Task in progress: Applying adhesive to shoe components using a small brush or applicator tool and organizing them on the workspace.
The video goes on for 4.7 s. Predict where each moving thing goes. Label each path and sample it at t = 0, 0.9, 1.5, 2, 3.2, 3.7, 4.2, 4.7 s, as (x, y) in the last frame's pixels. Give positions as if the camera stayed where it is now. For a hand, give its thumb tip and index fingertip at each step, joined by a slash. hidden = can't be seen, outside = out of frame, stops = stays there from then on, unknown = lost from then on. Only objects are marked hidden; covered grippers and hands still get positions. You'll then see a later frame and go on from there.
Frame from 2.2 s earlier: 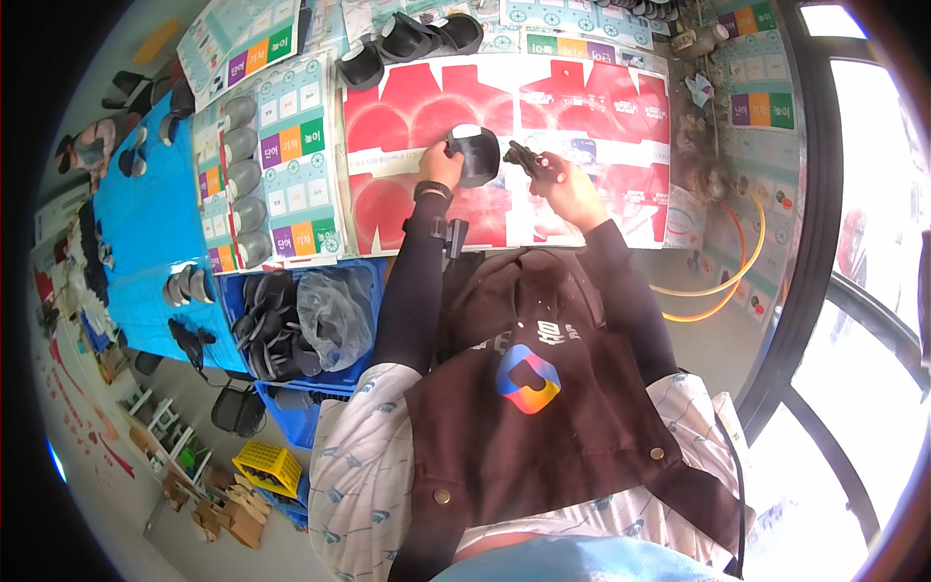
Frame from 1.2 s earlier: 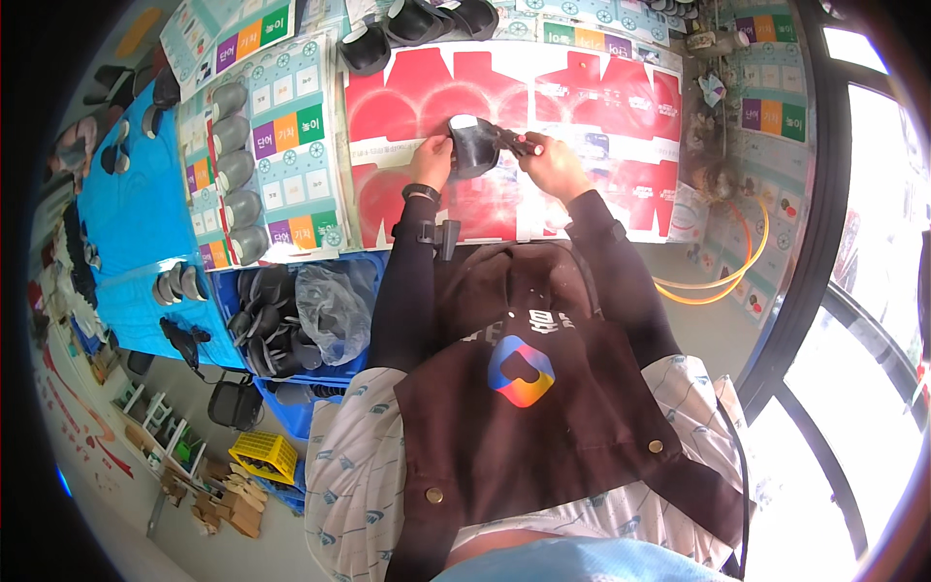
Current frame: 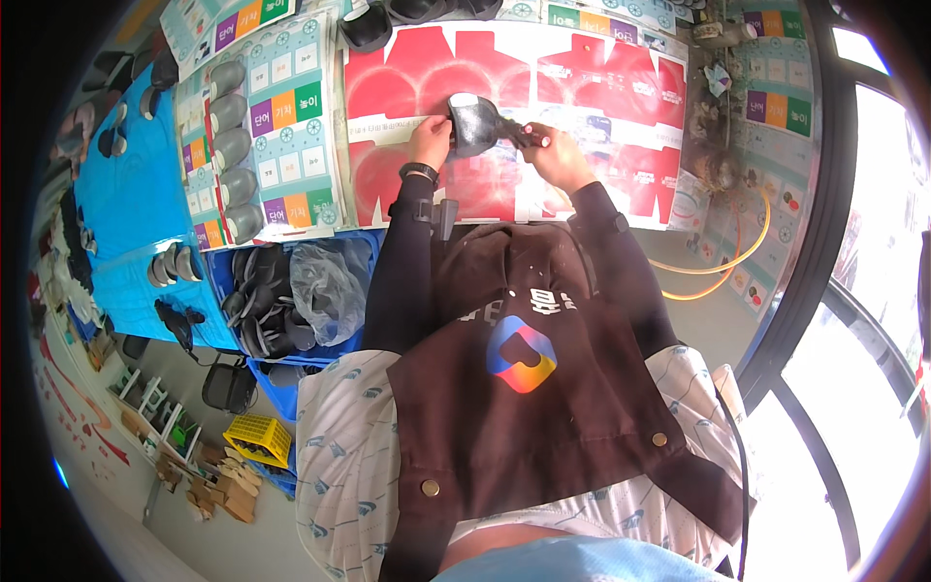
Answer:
adhesive spray gun with hoses: (521, 135) (522, 146) (507, 125) (520, 117) (513, 130) (544, 111) (584, 138) (586, 141)
left hand: (447, 120)/(444, 117) (454, 119)/(448, 116) (450, 121)/(439, 118) (381, 150)/(379, 145) (400, 134)/(402, 133) (440, 121)/(435, 124) (422, 112)/(419, 115) (479, 115)/(468, 119)
right hand: (521, 136)/(524, 141) (531, 145)/(531, 149) (514, 143)/(507, 136) (521, 129)/(513, 128) (516, 140)/(507, 139) (547, 127)/(545, 114) (589, 160)/(578, 141) (593, 167)/(580, 147)

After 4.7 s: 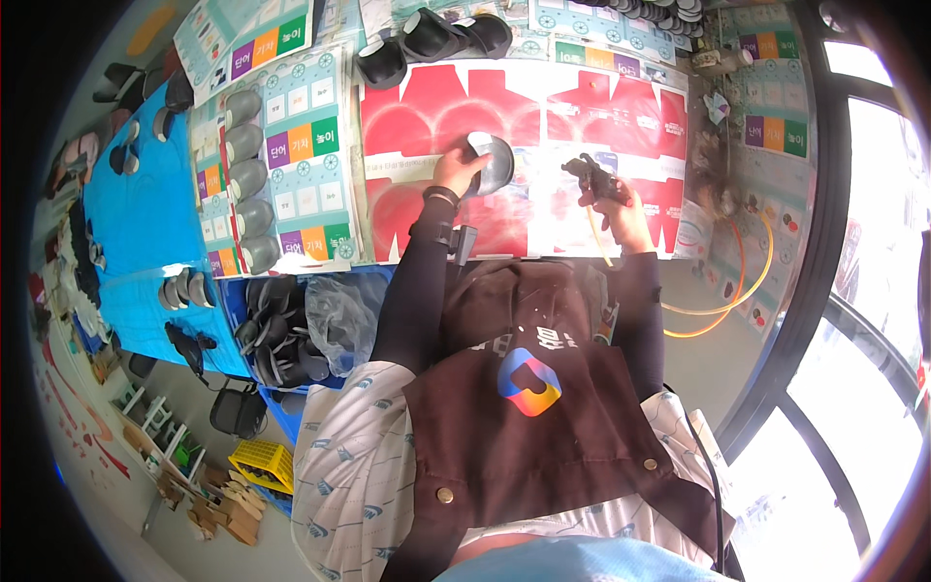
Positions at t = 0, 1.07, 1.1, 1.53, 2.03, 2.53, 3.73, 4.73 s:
black shoe toe cap: (489, 163) (296, 82) stops
black shoe toe cap: (381, 64) (381, 64) (381, 64) (379, 64) (546, 190) (611, 165) (614, 168) (620, 167)
adhesive spray gun with hoses: (595, 179) (609, 193) (608, 191) (601, 196) (650, 209) (659, 190) (661, 191) (656, 199)
left hand: (491, 154)/(480, 157) (281, 89)/(292, 88) (278, 90)/(289, 92) (374, 61)/(359, 67) (531, 183)/(522, 172) (590, 158)/(578, 146) (580, 155)/(576, 146) (583, 154)/(579, 148)
right hand: (602, 205)/(589, 184) (614, 216)/(602, 192) (614, 217)/(602, 193) (602, 220)/(595, 189) (649, 231)/(645, 212) (664, 204)/(656, 202) (670, 192)/(659, 198) (661, 200)/(649, 201)

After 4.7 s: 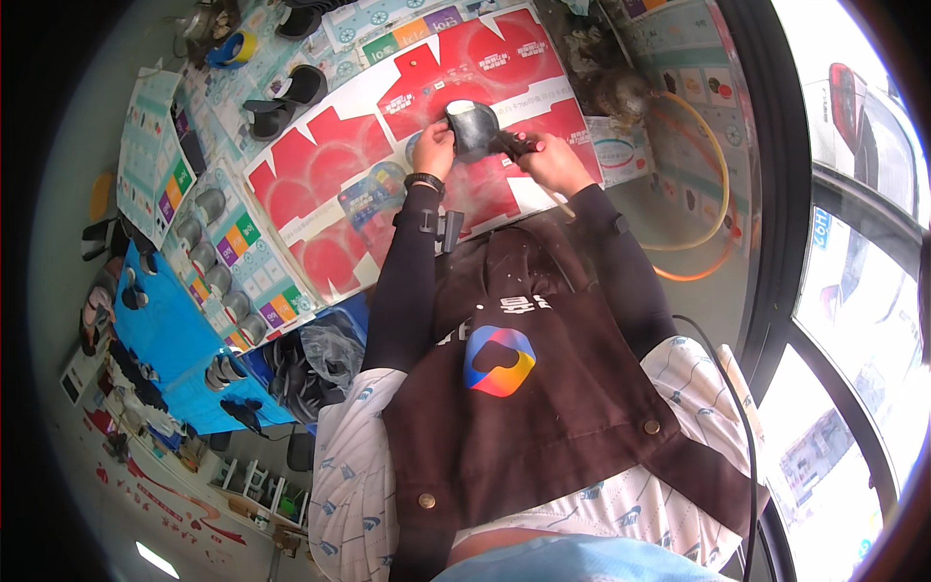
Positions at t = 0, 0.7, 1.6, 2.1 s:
adhesive spray gun with hoses: (516, 144) (521, 147) (490, 123) (490, 118)
left hand: (450, 129)/(448, 124) (465, 129)/(450, 124) (395, 145)/(390, 144) (386, 153)/(385, 150)
right hand: (517, 144)/(516, 149) (529, 150)/(528, 155) (497, 139)/(494, 134) (500, 134)/(494, 131)

